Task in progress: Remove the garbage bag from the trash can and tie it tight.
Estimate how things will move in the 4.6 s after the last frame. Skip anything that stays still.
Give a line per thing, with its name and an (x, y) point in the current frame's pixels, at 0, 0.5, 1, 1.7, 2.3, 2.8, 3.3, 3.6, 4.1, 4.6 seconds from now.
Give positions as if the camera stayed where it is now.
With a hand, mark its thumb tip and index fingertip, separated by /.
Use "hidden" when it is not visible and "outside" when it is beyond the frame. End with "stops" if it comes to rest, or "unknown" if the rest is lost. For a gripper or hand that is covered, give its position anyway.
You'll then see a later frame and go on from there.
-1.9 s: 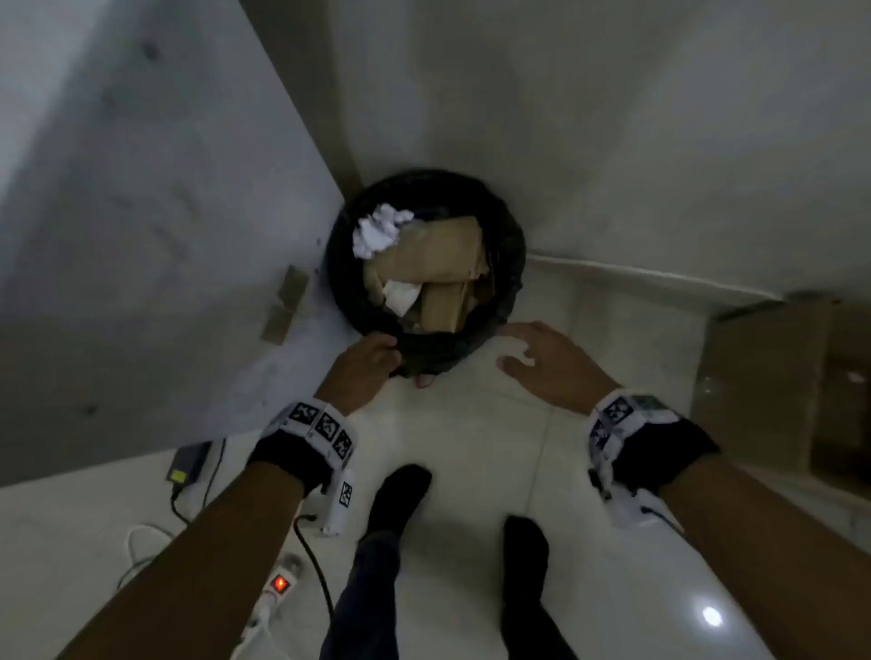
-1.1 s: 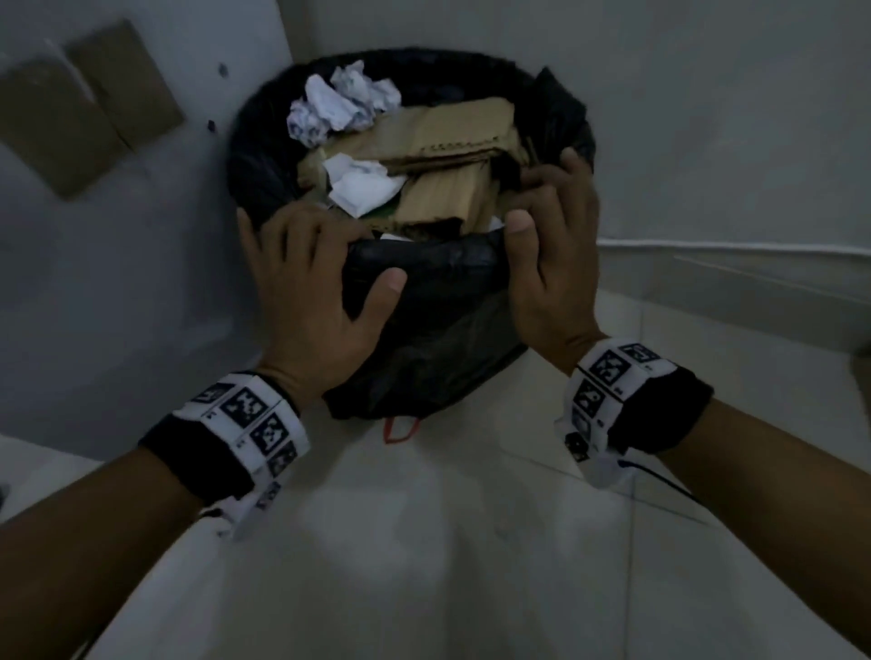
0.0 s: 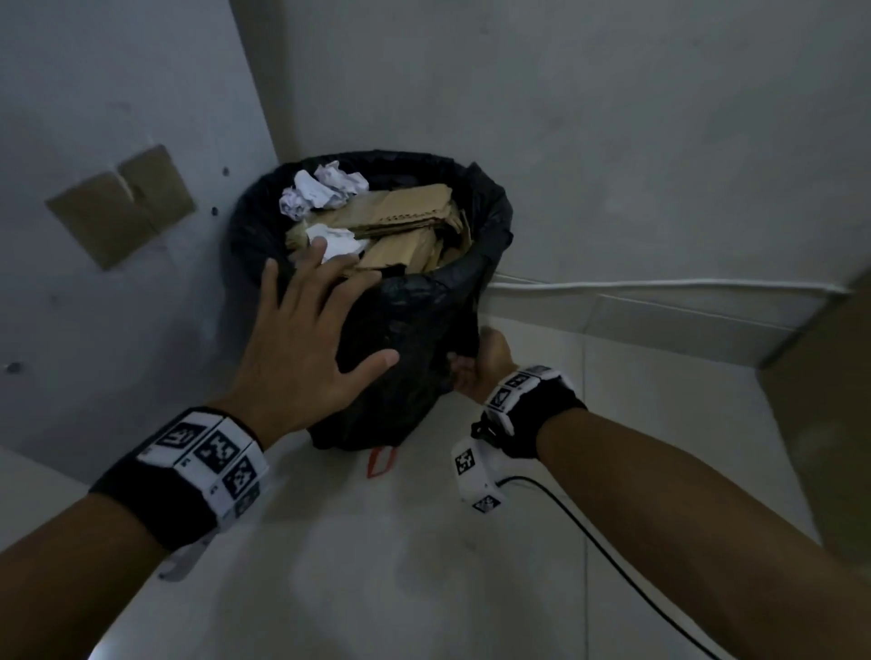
black drawstring garbage bag: (381, 286) (390, 275) (389, 274) (392, 272) (401, 277) (390, 266) (382, 254) (389, 241) (410, 231) (430, 270)
blue plastic mesh trash can: hidden hidden hidden hidden (381, 381) (381, 381) (381, 381) (381, 381) (404, 348) (418, 395)
left hand: (394, 353)/(372, 280) (456, 423)/(452, 358) (488, 367)/(461, 353) (445, 357)/(435, 334) (446, 396)/(429, 383) (341, 372)/(361, 343) (347, 313)/(344, 272) (352, 298)/(341, 255) (354, 255)/(340, 227) (394, 322)/(368, 284)
right hand: (485, 325)/(449, 338) (525, 330)/(517, 334) (499, 304)/(484, 302) (471, 346)/(458, 341) (484, 278)/(456, 315) (429, 271)/(420, 310) (472, 287)/(450, 309) (502, 277)/(497, 274) (534, 234)/(519, 238) (518, 251)/(517, 274)

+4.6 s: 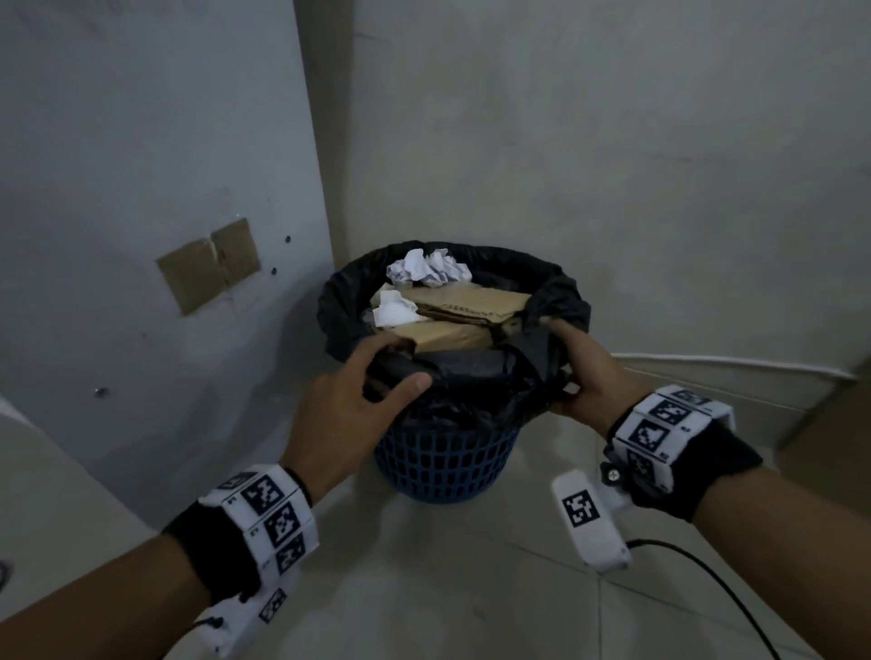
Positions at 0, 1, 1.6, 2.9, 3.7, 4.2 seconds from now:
black drawstring garbage bag: (455, 333) (448, 339) (488, 342) (469, 350) (469, 338) (476, 310)
blue plastic mesh trash can: (446, 442) (445, 456) (464, 454) (474, 474) (481, 459) (469, 417)
left hand: (427, 377)/(404, 342) (303, 333)/(368, 395) (425, 338)/(438, 363) (450, 390)/(459, 397) (475, 375)/(468, 391) (428, 316)/(433, 329)
right hand: (535, 322)/(533, 342) (532, 323)/(526, 362) (544, 321)/(537, 346) (521, 337)/(512, 382) (539, 332)/(570, 347) (555, 343)/(556, 308)

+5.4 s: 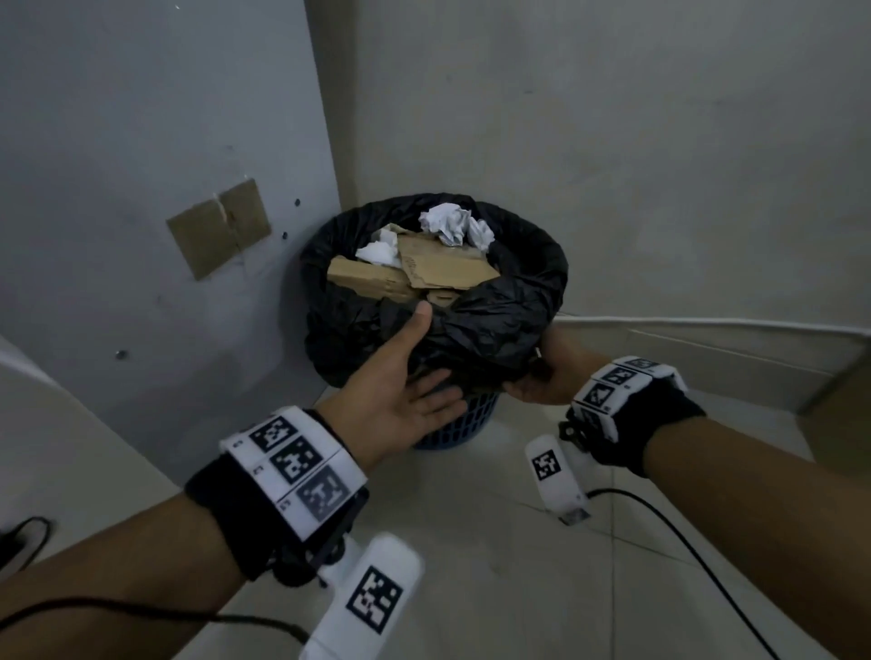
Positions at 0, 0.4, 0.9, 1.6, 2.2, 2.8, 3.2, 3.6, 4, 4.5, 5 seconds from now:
black drawstring garbage bag: (435, 291) (436, 282) (413, 283) (417, 271) (431, 255) (433, 277) (428, 279) (431, 279) (455, 276) (446, 281) (440, 283)
blue plastic mesh trash can: (453, 411) (446, 390) (424, 391) (446, 374) (449, 362) (446, 384) (444, 387) (452, 388) (472, 384) (449, 393) (454, 395)
left hand: (439, 312)/(440, 343) (420, 317)/(425, 321) (360, 288)/(381, 319) (415, 314)/(429, 321) (376, 271)/(391, 276) (342, 276)/(348, 295) (415, 299)/(387, 262) (508, 367)/(498, 315) (481, 362)/(437, 358) (431, 282)/(424, 274) (496, 324)/(471, 331)
right hand: (514, 323)/(504, 351) (577, 260)/(580, 236) (546, 275)/(545, 285) (558, 265)/(566, 254) (563, 262)/(567, 265) (556, 249)/(564, 227) (571, 289)/(569, 323) (577, 324)/(576, 327) (594, 213)/(580, 241) (484, 323)/(483, 340) (575, 310)/(551, 348)

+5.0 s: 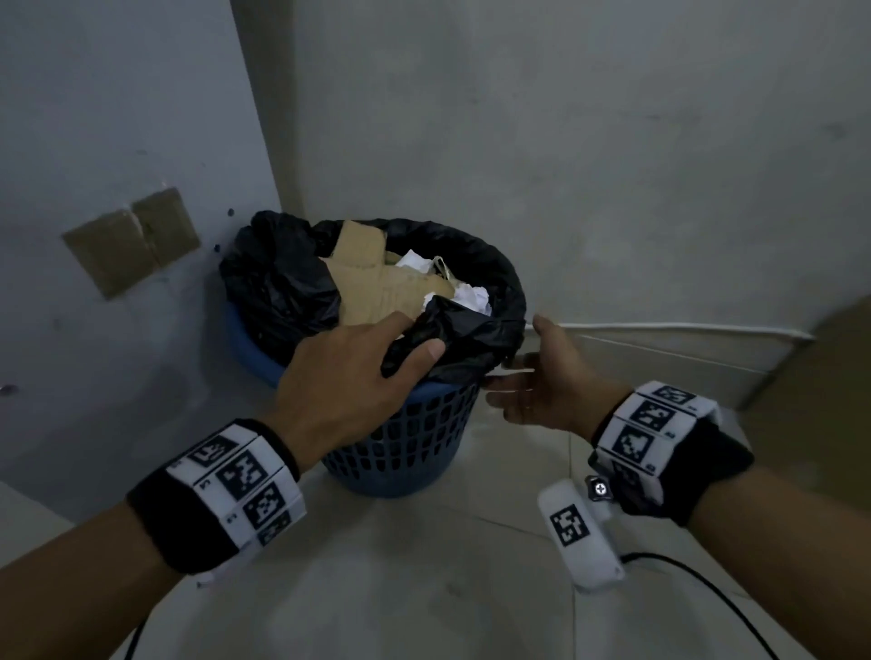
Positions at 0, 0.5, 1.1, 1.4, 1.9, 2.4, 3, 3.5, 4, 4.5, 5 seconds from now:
black drawstring garbage bag: (377, 299) (386, 295) (352, 283) (351, 280) (365, 278) (348, 287) (345, 285) (363, 288) (331, 289) (336, 284) (334, 265)
blue plastic mesh trash can: (393, 419) (389, 418) (336, 413) (344, 409) (350, 412) (325, 416) (351, 422) stops
left hand: (436, 342)/(413, 348) (391, 336)/(329, 370) (341, 291)/(347, 250) (416, 322)/(409, 263) (417, 334)/(392, 356) (261, 295)/(260, 296) (370, 324)/(363, 350) (375, 334)/(369, 342) (345, 298)/(371, 283) (452, 291)/(442, 252) (555, 199)/(535, 209)
right hand: (522, 322)/(500, 361) (534, 250)/(516, 280) (401, 329)/(394, 340) (511, 290)/(518, 292) (528, 236)/(505, 264) (413, 311)/(420, 338) (522, 276)/(516, 296) (525, 234)/(515, 273) (401, 299)/(415, 321) (526, 245)/(515, 239) (582, 186)/(586, 167)

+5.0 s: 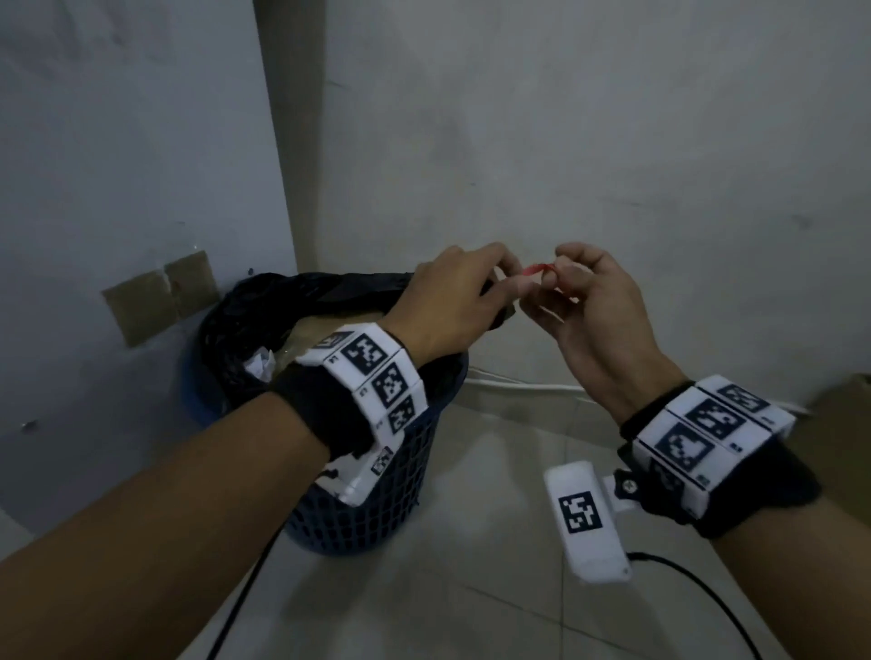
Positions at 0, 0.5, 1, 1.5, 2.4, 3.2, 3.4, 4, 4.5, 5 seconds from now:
black drawstring garbage bag: (333, 327) (341, 346) (335, 351) (336, 349) (382, 369) (347, 358) (358, 361) (386, 376) (389, 364) (381, 345)
left hand: (531, 278)/(516, 285) (463, 323)/(443, 335) (418, 348)/(436, 320) (284, 301)/(257, 289) (254, 308)/(295, 295) (240, 264)/(256, 300) (245, 270)/(261, 275) (281, 373)/(289, 376) (297, 303)/(313, 313) (259, 279)/(280, 272)
right hand: (557, 267)/(558, 252) (572, 297)/(561, 274) (550, 338)/(539, 332) (386, 359)/(375, 327) (451, 310)/(483, 341) (321, 244)/(334, 279) (350, 250)/(348, 284) (452, 336)/(444, 323) (475, 283)/(477, 266) (348, 350)/(365, 351)

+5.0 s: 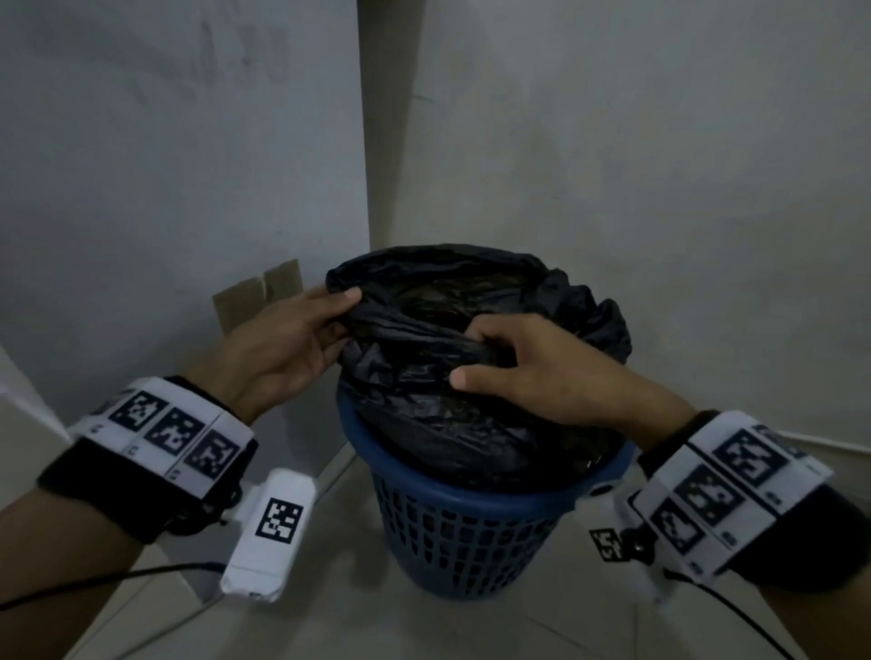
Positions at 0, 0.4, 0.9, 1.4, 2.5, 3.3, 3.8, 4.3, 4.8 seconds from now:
black drawstring garbage bag: (476, 366) (482, 376) (489, 367) (506, 378) (502, 375) (500, 391) (499, 390) (490, 393) (498, 394)
left hand: (359, 292)/(376, 285) (361, 288)/(364, 305) (431, 309)/(439, 278) (452, 336)/(446, 351) (436, 313)/(435, 294) (428, 339)/(420, 340) (409, 334)/(419, 288) (362, 268)/(391, 314) (403, 286)/(444, 340)
right hand: (449, 370)/(462, 372) (492, 305)/(522, 347) (424, 352)/(434, 329) (475, 333)/(492, 347) (378, 369)/(393, 253) (424, 374)/(455, 392) (433, 400)/(450, 389) (453, 343)/(485, 374) (415, 369)/(433, 341)

